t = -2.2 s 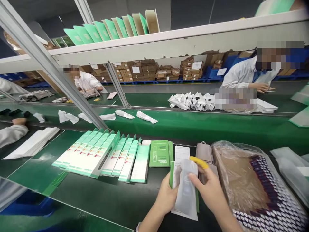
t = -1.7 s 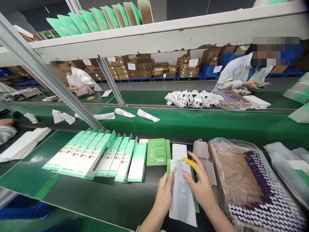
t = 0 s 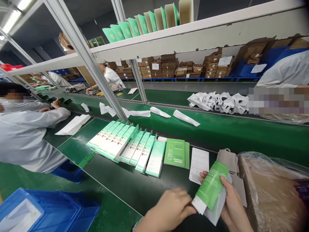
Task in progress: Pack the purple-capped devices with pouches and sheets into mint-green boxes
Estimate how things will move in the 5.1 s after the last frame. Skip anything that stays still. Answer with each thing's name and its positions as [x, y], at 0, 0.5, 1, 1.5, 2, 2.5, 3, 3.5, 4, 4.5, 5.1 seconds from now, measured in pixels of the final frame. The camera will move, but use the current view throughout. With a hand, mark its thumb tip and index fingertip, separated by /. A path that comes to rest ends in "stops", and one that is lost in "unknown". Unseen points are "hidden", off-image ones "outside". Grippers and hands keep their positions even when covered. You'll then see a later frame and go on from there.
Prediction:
device in white sleeve: [218, 205] [222, 208] [243, 207] [237, 185] [240, 185] [241, 182] [213, 200] [209, 205] [221, 227] [218, 218] [219, 216]
green manual with white sheet: [211, 187] [214, 191] [239, 184] [230, 174] [229, 174] [223, 183] [202, 208] [200, 217] outside hidden hidden
mint-green box: hidden [133, 143] [176, 169] [195, 194] [203, 196] [206, 208] [209, 219] [208, 216] [215, 231] [218, 217] [218, 214]
left hand: [193, 202]/[192, 203] [136, 149]/[131, 139] [159, 179]/[165, 163] [184, 200]/[190, 191] [195, 202]/[196, 194] [210, 211]/[198, 180] [224, 225]/[203, 176] outside/[201, 182] outside/[220, 219] outside/[222, 219] outside/[223, 221]
right hand: [219, 173]/[209, 171] [219, 176]/[209, 173] [251, 174]/[238, 164] [241, 167]/[239, 157] [231, 175]/[235, 165] [224, 188]/[224, 172] [208, 221]/[207, 185] [231, 215]/[223, 213] [228, 214]/[224, 217] outside/[226, 203] [220, 229]/[222, 203]

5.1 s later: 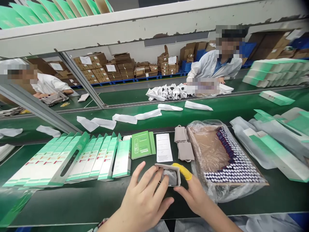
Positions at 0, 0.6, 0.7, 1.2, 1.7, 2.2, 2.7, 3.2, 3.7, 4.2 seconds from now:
device in white sleeve: [170, 177] [168, 171] [168, 170] [168, 172] [169, 173] [166, 173] hidden hidden hidden hidden
mint-green box: [169, 176] [171, 174] [172, 172] [176, 174] [183, 175] [184, 176] [177, 173] [176, 177] [176, 174] [180, 179]
pair of purple batteries: hidden hidden hidden hidden [213, 131] [168, 175] [168, 177] hidden hidden hidden
left hand: [171, 193]/[170, 178] [171, 186]/[167, 156] [172, 184]/[169, 163] [171, 184]/[167, 163] [171, 186]/[168, 164] [170, 190]/[169, 165] [164, 174]/[168, 163] [170, 191]/[169, 189] [169, 187]/[168, 184] [165, 191]/[167, 190]
right hand: [175, 186]/[173, 166] [232, 160]/[227, 153] [233, 152]/[230, 147] [219, 132]/[220, 131] [216, 134]/[215, 129] [181, 183]/[170, 172] [173, 174]/[172, 159] [176, 188]/[171, 172] [178, 183]/[171, 178] [173, 191]/[167, 175]

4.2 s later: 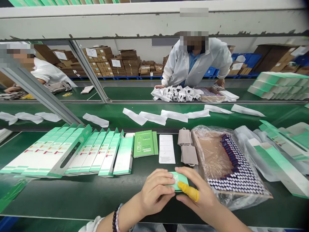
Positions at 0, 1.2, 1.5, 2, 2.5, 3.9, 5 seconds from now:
mint-green box: [178, 182] [140, 111] stops
green manual: [143, 143] [143, 145] [147, 149] [161, 199] [165, 202] [181, 197] [188, 203]
white instruction sheet: [167, 149] [167, 149] [167, 149] [164, 150] [166, 150] [167, 198] [173, 201]
gray fabric pouch: [189, 155] [189, 155] [189, 155] [189, 155] hidden [188, 155] [174, 183]
right hand: [179, 195]/[175, 178] [134, 144]/[134, 139] [154, 155]/[146, 153] [165, 161]/[156, 153] [179, 153]/[175, 154] [190, 152]/[189, 147] [175, 177]/[169, 164]

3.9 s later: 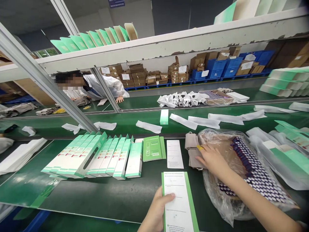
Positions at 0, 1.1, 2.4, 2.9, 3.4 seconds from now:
green manual: [190, 201] [197, 205] hidden hidden [184, 200]
gray fabric pouch: [196, 159] [182, 185] hidden hidden hidden
device in white sleeve: [105, 126] [105, 126] [157, 135] [183, 175] hidden
left hand: [176, 194]/[173, 185] [171, 170]/[177, 172] unknown
right hand: [197, 156]/[196, 150] [183, 179]/[176, 166] [167, 115]/[170, 121] [186, 149]/[184, 149] unknown

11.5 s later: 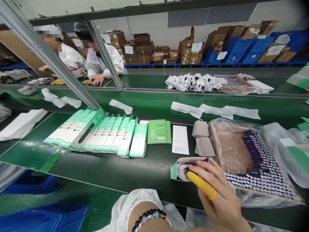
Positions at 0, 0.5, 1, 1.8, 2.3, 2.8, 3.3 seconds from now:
mint-green box: [186, 169] [186, 167] [191, 165] [188, 170] [189, 170] [195, 170] [189, 169]
right hand: [201, 189]/[191, 177] [199, 186]/[188, 176] [199, 181]/[187, 172] [209, 181]/[202, 167] [202, 165]/[190, 156] [198, 165]/[194, 160] [195, 175]/[191, 164]

